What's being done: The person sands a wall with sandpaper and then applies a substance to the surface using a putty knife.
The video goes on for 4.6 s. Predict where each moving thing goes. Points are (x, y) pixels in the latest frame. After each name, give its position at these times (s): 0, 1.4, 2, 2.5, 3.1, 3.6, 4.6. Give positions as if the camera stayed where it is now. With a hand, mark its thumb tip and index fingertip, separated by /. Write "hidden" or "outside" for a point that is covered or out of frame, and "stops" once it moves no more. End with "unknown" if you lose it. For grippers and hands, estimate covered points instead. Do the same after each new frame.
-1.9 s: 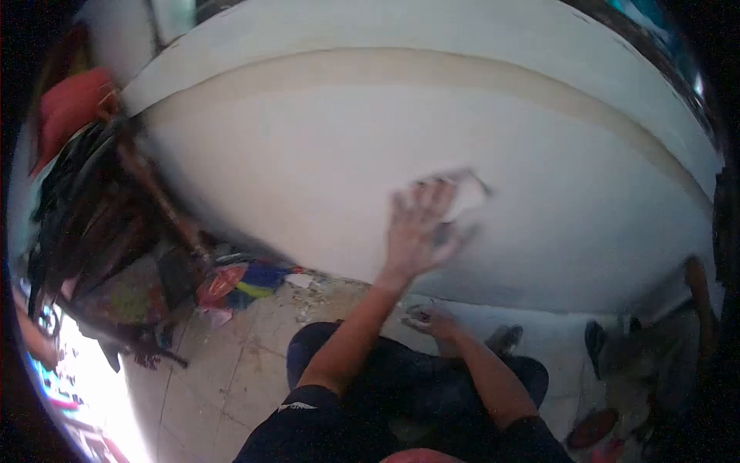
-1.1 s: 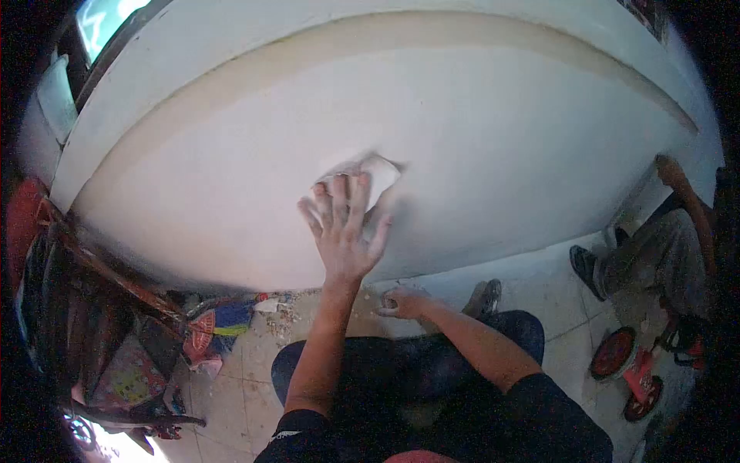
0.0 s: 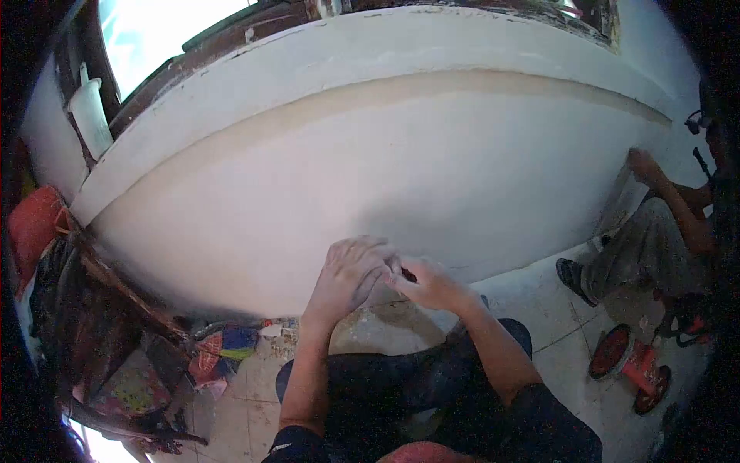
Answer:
folded piece of sandpaper: (379, 272) (388, 234) (453, 204) (411, 224) (403, 228) (428, 205) (425, 215)
left hand: (384, 266)/(389, 249) (405, 343)/(408, 334) (416, 337)/(408, 319) (417, 342)/(407, 339) (410, 346)/(408, 341) (418, 342)/(412, 339) (410, 343)/(408, 335)
right hand: (390, 277)/(403, 272) (378, 229)/(381, 238) (449, 191)/(440, 198) (410, 214)/(406, 226) (403, 218)/(400, 231) (424, 195)/(415, 205) (426, 205)/(418, 215)

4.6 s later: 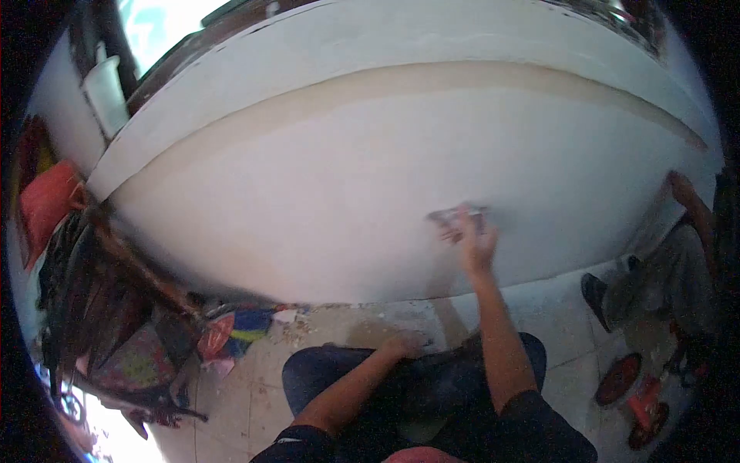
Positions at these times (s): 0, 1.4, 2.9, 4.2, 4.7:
folded piece of sandpaper: (458, 216) (437, 228) (440, 223) (444, 218) (459, 205)
right hand: (460, 206)/(450, 216) (440, 213)/(435, 228) (442, 211)/(443, 219) (439, 211)/(442, 215) (458, 194)/(453, 207)

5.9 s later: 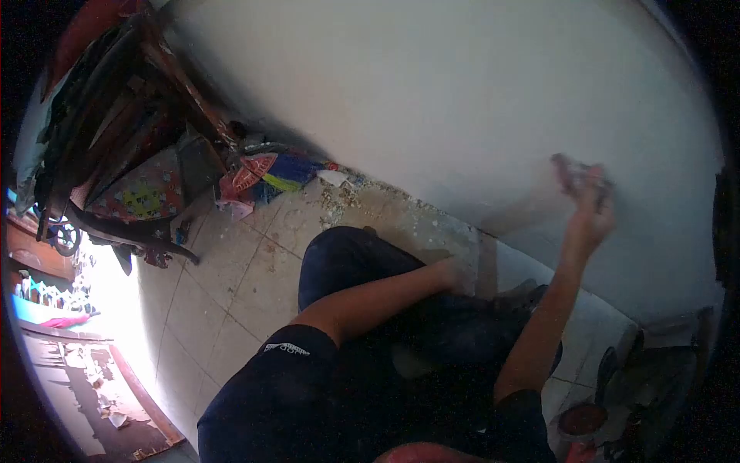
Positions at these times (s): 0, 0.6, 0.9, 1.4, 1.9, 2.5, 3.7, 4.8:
folded piece of sandpaper: (580, 178) (577, 175) (610, 185) (589, 179) (562, 172) (591, 170) (608, 182) (585, 174)
left hand: (458, 288)/(462, 281) (464, 285)/(466, 278) (460, 288)/(464, 280) (459, 288)/(464, 278) (463, 289)/(463, 278) (470, 287)/(468, 278) (476, 291)/(466, 280) (467, 289)/(470, 280)
right hand: (587, 168)/(579, 169) (582, 171)/(579, 173) (616, 172)/(604, 169) (597, 171)/(588, 171) (579, 163)/(565, 170) (604, 163)/(585, 167) (618, 174)/(604, 177) (592, 169)/(581, 177)

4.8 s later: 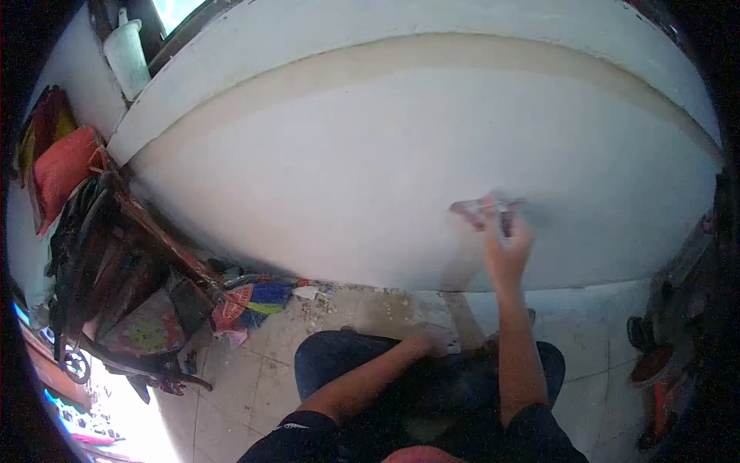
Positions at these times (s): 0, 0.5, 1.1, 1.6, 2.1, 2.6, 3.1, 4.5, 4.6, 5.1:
folded piece of sandpaper: (486, 210) (493, 206) (496, 206) (455, 222) (467, 217) (483, 209) (514, 201) (506, 201) (473, 216) (483, 213)
right hand: (487, 202)/(486, 213) (497, 199)/(495, 210) (516, 197)/(505, 205) (455, 217)/(457, 223) (468, 210)/(466, 214) (488, 205)/(485, 210) (517, 194)/(508, 201) (506, 196)/(500, 203) (472, 209)/(471, 214) (487, 205)/(487, 215)

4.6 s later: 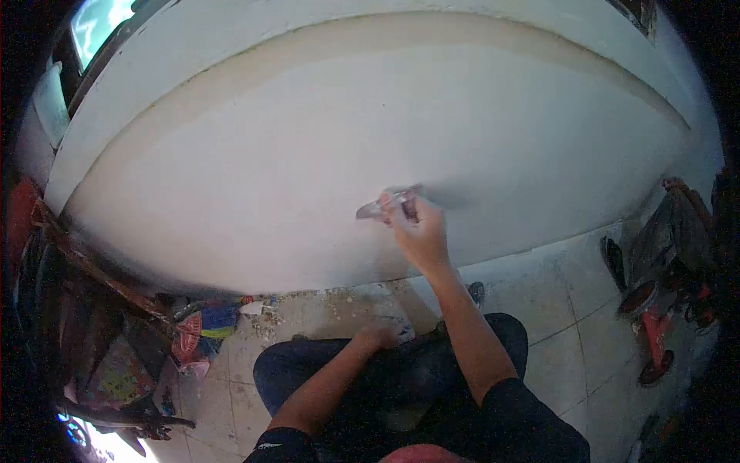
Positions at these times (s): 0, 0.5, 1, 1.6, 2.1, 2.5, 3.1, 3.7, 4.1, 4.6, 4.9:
folded piece of sandpaper: (388, 204) (398, 199) (416, 189) (404, 195) (435, 192) (416, 196) (435, 183) (422, 187) (412, 191) (435, 169) (411, 188)
right hand: (386, 197)/(387, 202) (400, 191)/(403, 200) (418, 181)/(414, 190) (408, 182)/(411, 176) (437, 178)/(434, 185) (415, 192)/(413, 199) (442, 177)/(430, 183) (428, 181)/(422, 192) (415, 187)/(414, 194) (436, 172)/(430, 176) (406, 198)/(403, 192)

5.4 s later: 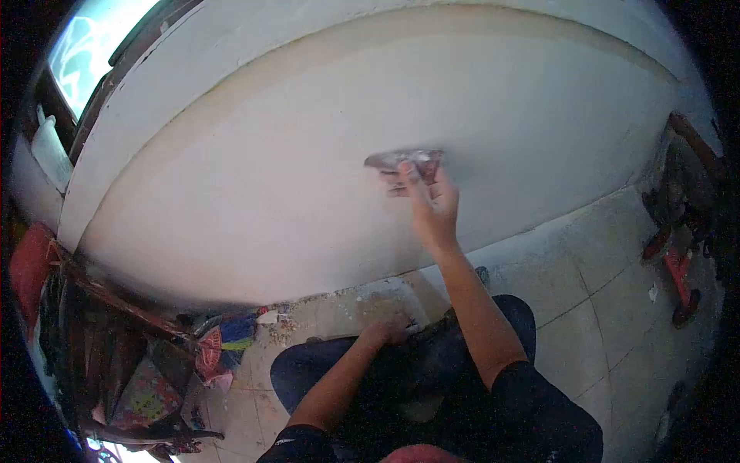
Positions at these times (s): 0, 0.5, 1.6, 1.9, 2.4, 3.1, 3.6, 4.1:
folded piece of sandpaper: (405, 162) (383, 177) (421, 154) (391, 174) (427, 158) (418, 159) (413, 157) (377, 172)
left hand: (402, 316)/(399, 301) (407, 325)/(410, 318) (404, 324)/(403, 311) (409, 328)/(412, 320) (415, 322)/(411, 314) (421, 324)/(417, 317) (419, 322)/(418, 315) (416, 324)/(410, 316)
right hand: (402, 163)/(398, 159) (380, 185)/(380, 185) (423, 153)/(415, 153) (394, 176)/(390, 174) (430, 156)/(423, 155) (426, 155)/(414, 155) (415, 161)/(405, 153) (408, 180)/(374, 160)

